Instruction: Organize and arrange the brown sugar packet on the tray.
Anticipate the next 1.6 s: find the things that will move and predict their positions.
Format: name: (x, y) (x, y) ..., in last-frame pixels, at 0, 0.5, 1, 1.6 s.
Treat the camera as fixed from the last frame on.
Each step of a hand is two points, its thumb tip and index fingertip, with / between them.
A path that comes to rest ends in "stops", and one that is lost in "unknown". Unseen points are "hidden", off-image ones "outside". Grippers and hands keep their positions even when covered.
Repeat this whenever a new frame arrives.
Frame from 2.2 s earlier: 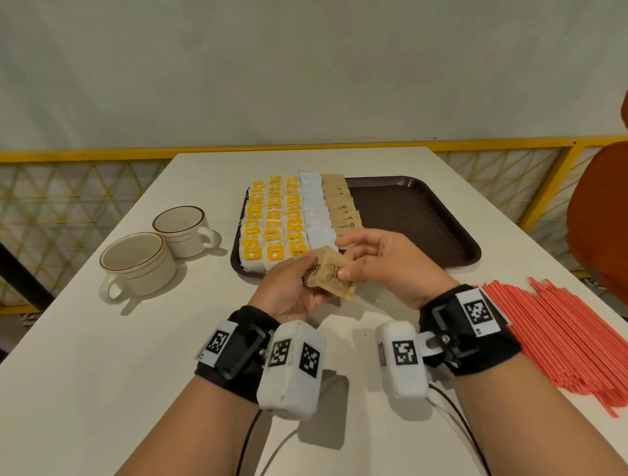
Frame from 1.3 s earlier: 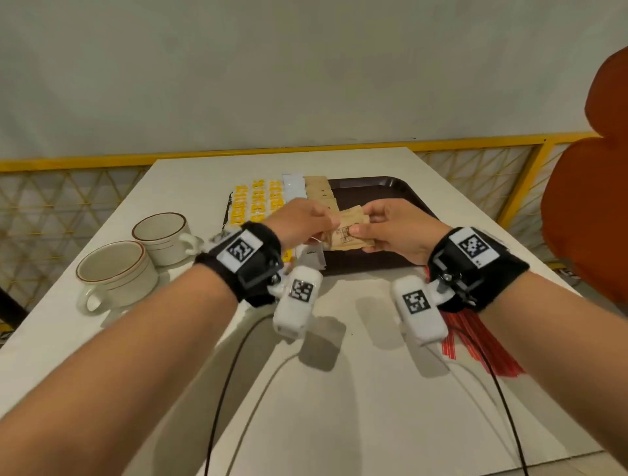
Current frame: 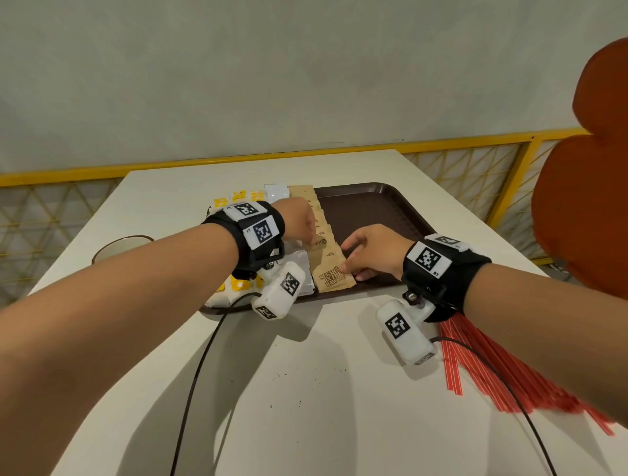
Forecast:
left hand: (314, 239)/(312, 240) (324, 252)/(319, 251) (317, 251)/(311, 249) (271, 198)/(286, 197)
right hand: (340, 271)/(341, 253) (342, 269)/(348, 258) (334, 275)/(345, 258) (339, 249)/(330, 234)

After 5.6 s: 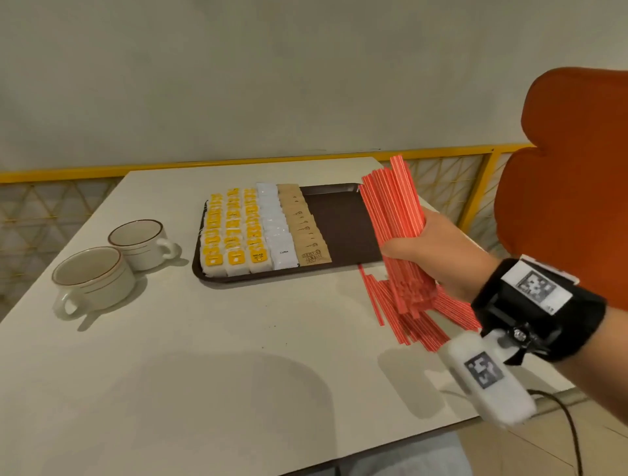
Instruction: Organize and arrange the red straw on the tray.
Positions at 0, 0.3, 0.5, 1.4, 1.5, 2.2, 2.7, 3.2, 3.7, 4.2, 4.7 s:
thick bundle of red straws: (399, 234) (312, 260) (282, 281) (247, 302) (257, 299) (281, 291) (276, 308) (285, 320) (272, 305) (284, 315) (70, 282)
right hand: (381, 248)/(385, 233) (295, 275)/(296, 250) (264, 289)/(260, 261) (230, 317)/(237, 282) (233, 319)/(242, 285) (258, 316)/(259, 280) (303, 346)/(278, 313) (266, 295)/(257, 245) (269, 369)/(276, 330) (280, 265)/(270, 217) (204, 308)/(206, 276)

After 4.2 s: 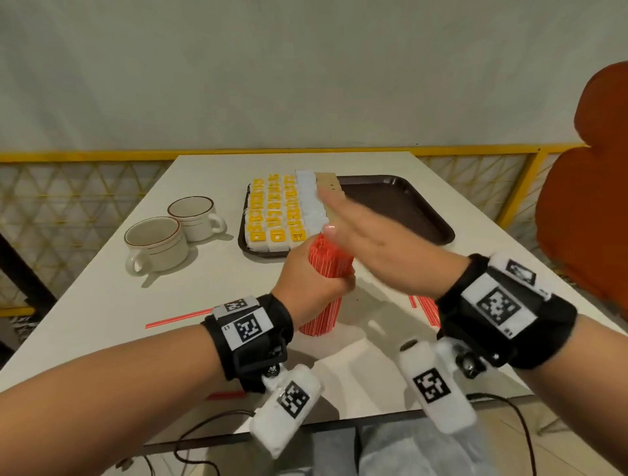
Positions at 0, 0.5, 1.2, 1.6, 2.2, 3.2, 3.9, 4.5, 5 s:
thick bundle of red straws: (326, 284) (156, 233) (145, 261) (240, 266) (312, 268) (333, 220) (400, 183) (401, 188) (393, 188)
single red straw: (180, 318) (180, 318) (210, 340) (284, 242) hidden hidden hidden hidden hidden
left hand: (358, 275)/(351, 254) (210, 220)/(193, 204) (178, 238)/(165, 224) (263, 246)/(251, 231) (342, 256)/(330, 236) (361, 218)/(354, 211) (399, 174)/(396, 183) (389, 186)/(385, 189) (375, 186)/(373, 190)
right hand: (328, 236)/(319, 193) (257, 269)/(256, 245) (247, 330)/(247, 331) (296, 272)/(296, 275) (321, 298)/(308, 268) (314, 256)/(314, 237) (385, 190)/(394, 195) (392, 186)/(410, 184) (406, 211)/(395, 211)

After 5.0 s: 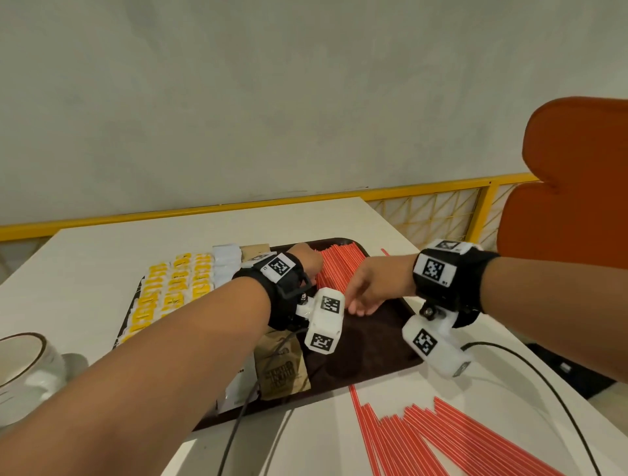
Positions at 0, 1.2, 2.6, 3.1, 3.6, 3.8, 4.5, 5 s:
single red straw: (386, 252) (386, 252) (386, 252) (386, 252) (386, 252) (386, 252) (397, 274) (373, 239)
left hand: (318, 263)/(317, 265) (316, 262)/(315, 264) (335, 246)/(330, 253) (336, 241)/(341, 241) (343, 241)/(350, 245) (338, 234)/(342, 234) (314, 270)/(308, 267) (314, 270)/(312, 265)
right hand: (361, 304)/(346, 306) (373, 299)/(361, 302) (378, 287)/(364, 290) (374, 287)/(362, 290) (368, 291)/(351, 294) (376, 275)/(366, 279) (407, 279)/(418, 279) (383, 255)/(387, 258)

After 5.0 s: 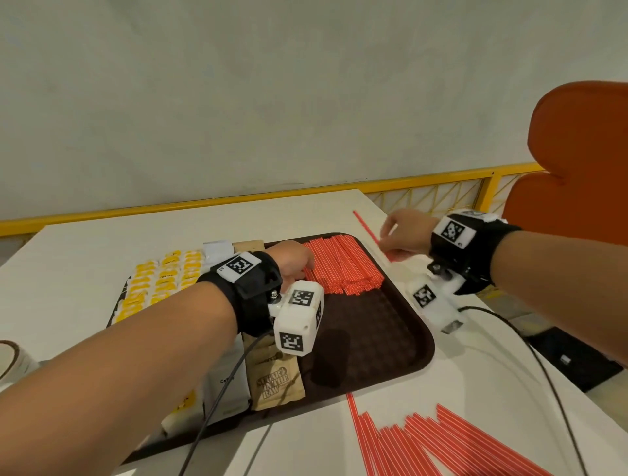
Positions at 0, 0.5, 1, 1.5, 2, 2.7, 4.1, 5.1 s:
thick bundle of red straws: (341, 265) (334, 266) (332, 263) (327, 263) (333, 262) (335, 263) (332, 255) (331, 263)
left hand: (310, 267)/(308, 262) (312, 265)/(309, 266) (312, 268)/(311, 266) (309, 268)/(309, 267) (319, 263)/(319, 264) (320, 263)/(317, 264) (357, 285)/(356, 291) (308, 265)/(300, 260)
right hand: (382, 252)/(387, 254) (335, 263)/(341, 261) (362, 294)/(347, 290) (353, 291)/(336, 290) (366, 287)/(350, 286) (371, 289)/(353, 289) (381, 286)/(368, 288) (355, 267)/(334, 271)

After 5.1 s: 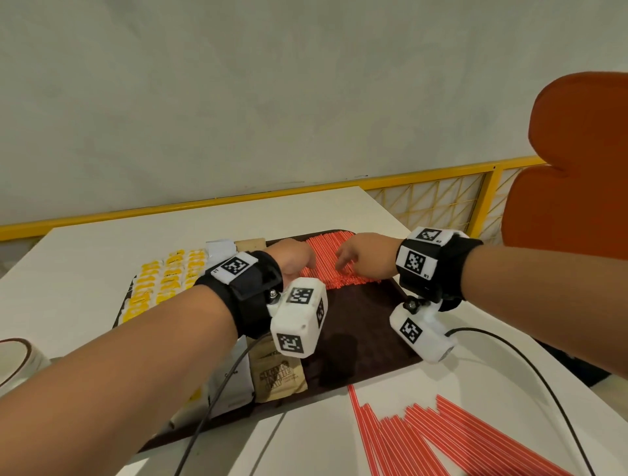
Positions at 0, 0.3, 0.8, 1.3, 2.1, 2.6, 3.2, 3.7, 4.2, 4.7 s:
thick bundle of red straws: (332, 259) (332, 259) (331, 259) (335, 259) (332, 259) (329, 258) (333, 276) stops
thin bundle of red straws: (444, 440) (444, 440) (444, 440) (444, 440) (444, 440) (444, 440) (444, 440) (382, 396) (370, 387) (397, 320)
left hand: (309, 262)/(301, 257) (309, 270)/(305, 266) (309, 272)/(299, 263) (310, 269)/(311, 266) (310, 269)/(312, 266) (309, 272)/(301, 265) (346, 440)/(373, 430) outside outside (294, 415)/(318, 394)
right hand: (356, 262)/(335, 267) (357, 261)/(341, 266) (356, 275)/(348, 284) (381, 276)/(371, 279) (371, 274)/(357, 283) (353, 281)/(339, 284) (505, 438)/(478, 390) outside/(394, 434) outside/(386, 451) (361, 354)/(369, 375)

